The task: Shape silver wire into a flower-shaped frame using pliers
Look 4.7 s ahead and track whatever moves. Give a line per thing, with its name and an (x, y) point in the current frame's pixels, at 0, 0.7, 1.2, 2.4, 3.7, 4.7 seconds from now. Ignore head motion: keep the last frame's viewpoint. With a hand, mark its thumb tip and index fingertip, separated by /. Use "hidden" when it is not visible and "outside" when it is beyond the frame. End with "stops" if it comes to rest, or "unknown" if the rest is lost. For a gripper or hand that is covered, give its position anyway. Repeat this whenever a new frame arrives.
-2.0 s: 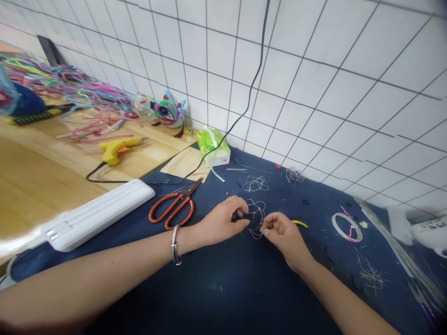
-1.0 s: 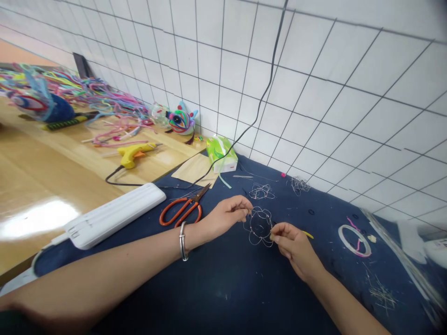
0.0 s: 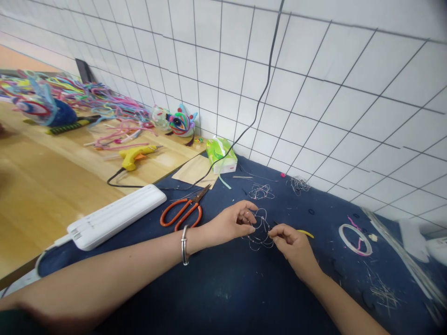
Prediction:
silver wire flower frame: (259, 229) (252, 237) (258, 243) (258, 244) (256, 260) (265, 244)
left hand: (254, 231)/(258, 212) (255, 224)/(253, 215) (256, 235)/(260, 221) (260, 232)/(257, 232) (260, 235)/(263, 241) (260, 243)/(263, 231)
right hand: (274, 236)/(270, 236) (267, 247)/(267, 234) (274, 231)/(271, 237) (278, 248)/(277, 251) (273, 257)/(275, 254) (278, 255)/(276, 260)

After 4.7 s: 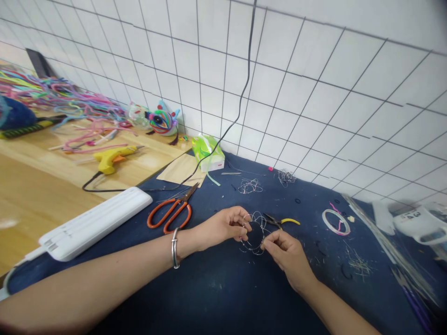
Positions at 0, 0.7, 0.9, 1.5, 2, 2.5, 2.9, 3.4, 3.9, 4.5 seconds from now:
silver wire flower frame: (254, 233) (251, 252) (250, 250) (253, 244) (253, 237) (254, 235) (256, 232) (256, 234) (254, 234) (250, 240)
left hand: (248, 232)/(251, 221) (251, 242)/(256, 231) (250, 240)/(254, 227) (248, 237)/(253, 221) (256, 252)/(252, 209) (250, 242)/(252, 213) (246, 230)/(247, 212) (248, 228)/(249, 215) (251, 225)/(250, 220) (252, 228)/(248, 223)
right hand: (266, 241)/(265, 247) (264, 236)/(261, 235) (267, 236)/(264, 239) (273, 233)/(271, 237) (273, 232)/(269, 237) (274, 231)/(270, 237) (278, 230)/(274, 235) (278, 230)/(275, 230) (278, 229)/(273, 231) (271, 235)/(268, 232)

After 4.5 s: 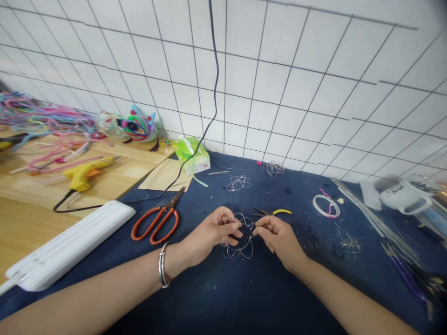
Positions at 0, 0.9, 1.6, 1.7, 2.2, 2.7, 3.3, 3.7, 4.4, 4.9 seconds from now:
silver wire flower frame: (240, 236) (231, 248) (232, 252) (231, 251) (237, 241) (238, 235) (237, 240) (238, 241) (242, 235) (243, 234)
left hand: (239, 224)/(236, 220) (242, 226)/(240, 232) (244, 236)/(246, 233) (243, 235)/(245, 232) (238, 229)/(239, 222) (235, 224)/(235, 218) (236, 224)/(235, 220) (235, 224)/(237, 220) (234, 223)/(236, 218) (235, 226)/(236, 214)
right hand: (260, 228)/(258, 226) (249, 236)/(251, 239) (253, 233)/(254, 241) (254, 232)/(255, 241) (260, 229)/(260, 237) (261, 226)/(261, 235) (259, 231)/(259, 234) (259, 230)/(260, 235) (262, 224)/(263, 231) (264, 224)/(265, 230)

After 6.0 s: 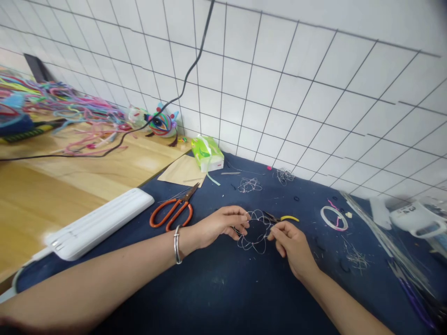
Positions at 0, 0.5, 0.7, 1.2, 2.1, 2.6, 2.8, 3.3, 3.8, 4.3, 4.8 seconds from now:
silver wire flower frame: (254, 231) (254, 231) (254, 230) (254, 233) (251, 233) (252, 238) (252, 239) (252, 243) (253, 245) (254, 247) (253, 249)
left hand: (247, 220)/(251, 220) (248, 226)/(251, 221) (247, 226)/(251, 220) (249, 226)/(251, 222) (246, 225)/(249, 217) (246, 229)/(251, 220) (247, 230)/(252, 220) (248, 234)/(254, 224) (248, 235)/(254, 226) (248, 238)/(254, 227) (250, 239)/(254, 231)
right hand: (275, 227)/(274, 234) (275, 227)/(274, 233) (275, 227)/(273, 233) (274, 228)/(272, 226) (263, 215)/(260, 222) (270, 215)/(263, 222) (273, 215)/(269, 221) (271, 216)/(266, 220) (265, 226)/(259, 229) stops

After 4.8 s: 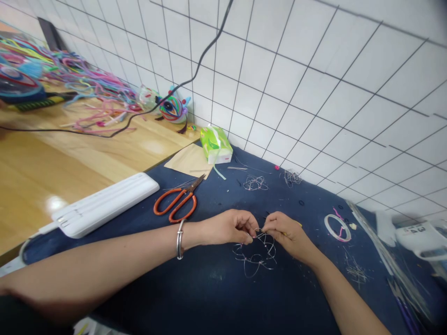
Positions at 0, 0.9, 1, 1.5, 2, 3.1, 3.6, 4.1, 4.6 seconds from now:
silver wire flower frame: (256, 253) (253, 258) (252, 259) (251, 262) (251, 258) (247, 235) (246, 235) (245, 237) (247, 240)
yellow-handled pliers: (296, 222) (296, 222) (296, 222) (296, 222) (296, 222) (287, 219) (296, 236) (280, 236) (276, 231)
left hand: (254, 242)/(259, 235) (259, 241)/(259, 244) (260, 242)/(259, 245) (260, 242)/(255, 244) (259, 242)/(256, 243) (251, 217)/(249, 219) (251, 217)/(250, 220) (252, 221)/(250, 222) (253, 224)/(252, 225)
right hand: (270, 230)/(262, 233) (266, 232)/(259, 236) (265, 233)/(258, 237) (264, 232)/(255, 233) (267, 223)/(262, 214) (287, 224)/(283, 217) (292, 237)/(280, 219) (272, 239)/(272, 235) (266, 235)/(265, 237)

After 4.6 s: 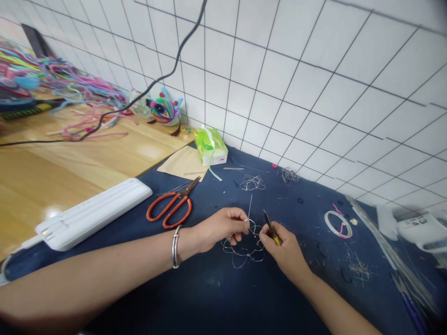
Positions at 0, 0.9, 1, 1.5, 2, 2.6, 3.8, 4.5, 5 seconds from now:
yellow-handled pliers: (273, 232) (266, 265) (267, 264) (274, 249) (274, 245) (276, 245) (277, 245) (277, 244) (266, 248)
right hand: (264, 236)/(263, 238) (265, 264)/(251, 252) (265, 264)/(252, 252) (269, 251)/(262, 244) (269, 248)/(266, 243) (270, 249)/(266, 244) (271, 248)/(267, 244) (270, 247)/(268, 243) (266, 255)/(266, 241)

